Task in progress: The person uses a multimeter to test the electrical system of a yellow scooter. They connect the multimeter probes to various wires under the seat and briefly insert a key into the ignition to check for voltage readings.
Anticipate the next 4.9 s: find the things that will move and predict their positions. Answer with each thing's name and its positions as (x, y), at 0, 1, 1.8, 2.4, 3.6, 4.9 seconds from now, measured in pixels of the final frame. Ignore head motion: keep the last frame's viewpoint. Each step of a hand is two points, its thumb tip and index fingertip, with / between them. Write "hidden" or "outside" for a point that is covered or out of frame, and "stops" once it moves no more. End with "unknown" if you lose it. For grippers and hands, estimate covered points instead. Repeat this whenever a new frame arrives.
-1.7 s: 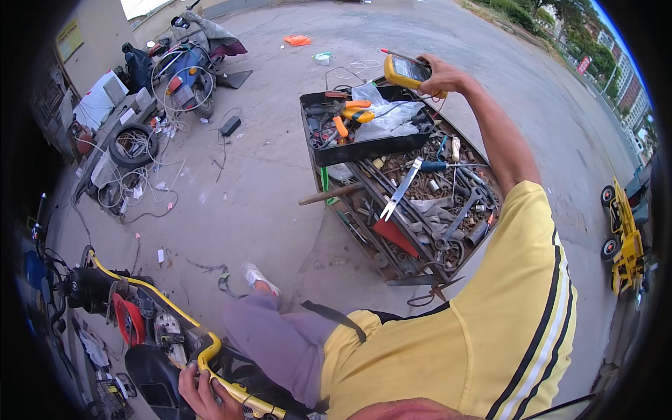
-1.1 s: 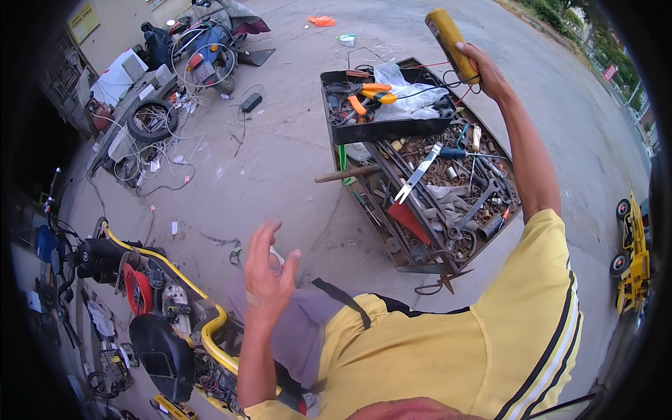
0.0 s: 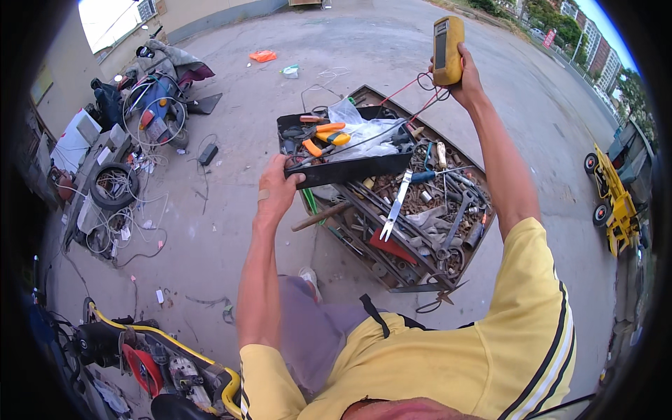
yellow digital multimeter: (447, 51) hidden (154, 372) (190, 403) (220, 375) (232, 380)
left hand: (297, 178)/(289, 168) (238, 178)/(226, 143) (159, 385)/(146, 354) outside/(174, 387) (216, 394)/(207, 386) unknown

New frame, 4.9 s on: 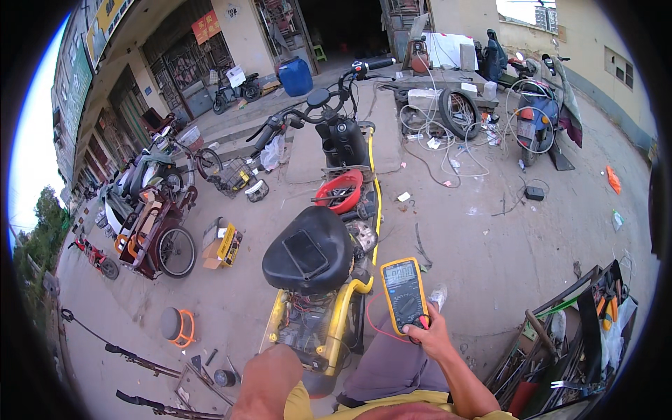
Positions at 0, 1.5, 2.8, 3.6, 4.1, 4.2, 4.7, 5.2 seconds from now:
yellow digital multimeter: (405, 297) (408, 277) (427, 254) (298, 295) (351, 303) (360, 300) (367, 302) (372, 304)
left hand: outside (410, 296)/(412, 289) (435, 275)/(426, 257) (312, 310)/(306, 294) (357, 320)/(349, 304) (365, 316)/(346, 300) (375, 315)/(366, 321) (378, 319)/(370, 318)
right hand: (404, 327)/(411, 303) (402, 318)/(412, 295) (420, 315)/(441, 267) (446, 354)/(445, 342) (371, 332)/(377, 299) (370, 336)/(374, 304) (378, 340)/(383, 308) (381, 340)/(386, 309)

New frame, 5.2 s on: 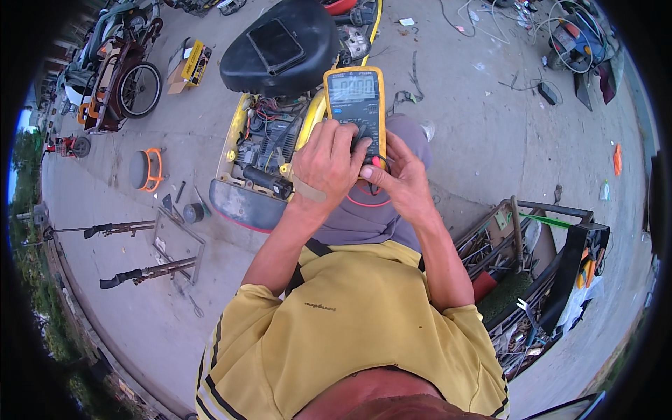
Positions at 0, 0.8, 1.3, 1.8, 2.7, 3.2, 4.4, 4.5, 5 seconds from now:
yellow digital multimeter: (356, 117) (346, 112) (334, 100) (113, 118) hidden (69, 190) (243, 203) (241, 205) (234, 204)
red-tipped test probe with red lead: hidden hidden hidden hidden hidden hidden (416, 143) (379, 154) (368, 169)
grey test probe with black lead: hidden hidden hidden hidden (449, 223) hidden (419, 154) hidden hidden
left hand: (361, 139)/(352, 135) (359, 150)/(354, 126) (343, 150)/(328, 117) (146, 201)/(221, 106) unknown
right hand: (363, 169)/(373, 128) (376, 151)/(381, 124) (388, 186)/(397, 177) (376, 211)/(391, 174) (464, 177)/(457, 174) (297, 232)/(289, 163) (478, 116)/(477, 95) (453, 131)/(451, 109) (334, 206)/(332, 186)

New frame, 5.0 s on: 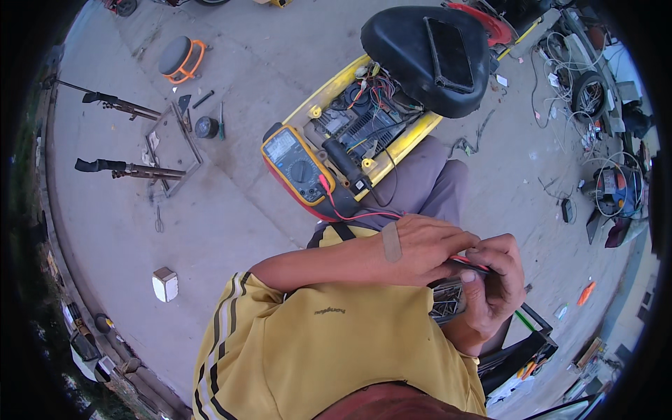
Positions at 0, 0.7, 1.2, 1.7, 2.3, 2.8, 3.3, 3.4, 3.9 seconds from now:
red-tipped test probe with red lead: (452, 220) (427, 223) (469, 222) (447, 223) (470, 181) (483, 131) (451, 167) (441, 167) (416, 132)
grey test probe with black lead: hidden hidden (467, 227) (438, 226) (458, 182) (465, 141) (434, 169) (423, 168) (329, 137)
left hand: (458, 277)/(474, 245) (475, 316)/(489, 299) (412, 333)/(465, 280) (426, 232)/(441, 202) (459, 191)/(465, 172) (451, 139)/(470, 123) (421, 173)/(430, 148) (413, 170)/(419, 146) (346, 135)/(341, 120)
right hand: (463, 269)/(474, 255) (431, 245)/(432, 233) (484, 218)/(476, 220) (453, 224)/(450, 214) (549, 138)/(546, 129) (507, 126)/(504, 97) (425, 171)/(428, 145) (413, 169)/(417, 144) (416, 134)/(420, 127)

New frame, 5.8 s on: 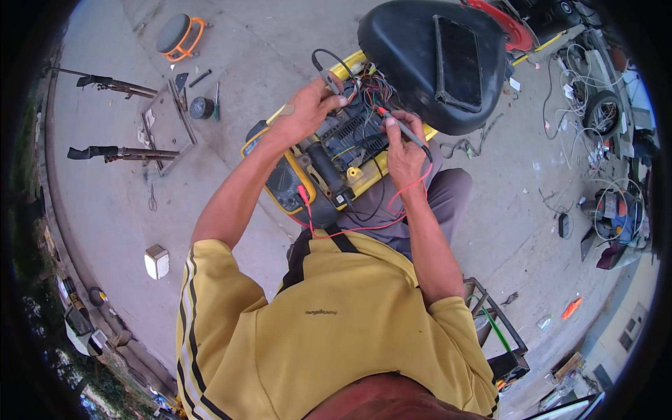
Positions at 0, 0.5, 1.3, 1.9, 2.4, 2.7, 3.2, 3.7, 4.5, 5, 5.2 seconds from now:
grey test probe with black lead: (331, 84) (331, 78) (331, 76) (337, 71) (344, 65) (342, 62) (329, 66) (326, 67) (315, 72) (321, 78) (321, 77)
left hand: (342, 99)/(339, 91) (344, 97)/(338, 90) (345, 93)/(338, 85) (348, 90)/(345, 81) (352, 87)/(347, 76) (352, 86)/(347, 77) (344, 84)/(340, 78) (340, 84)/(336, 78) (326, 84)/(326, 76) (330, 86)/(330, 83) (335, 89)/(335, 85)

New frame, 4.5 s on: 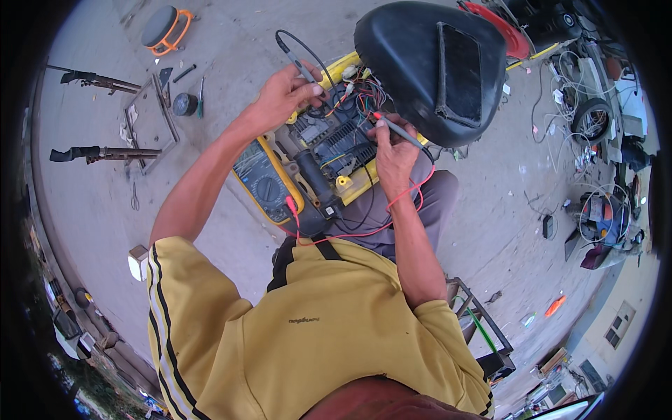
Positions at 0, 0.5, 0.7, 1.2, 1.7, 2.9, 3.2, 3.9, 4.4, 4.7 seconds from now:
grey test probe with black lead: (307, 75) (312, 80) (313, 79) (322, 82) (333, 82) (315, 72) stops
left hand: (317, 87)/(317, 79) (322, 90)/(321, 86) (327, 93)/(326, 89) (332, 98)/(330, 93) (339, 100)/(336, 93) (324, 86)/(325, 82) stops

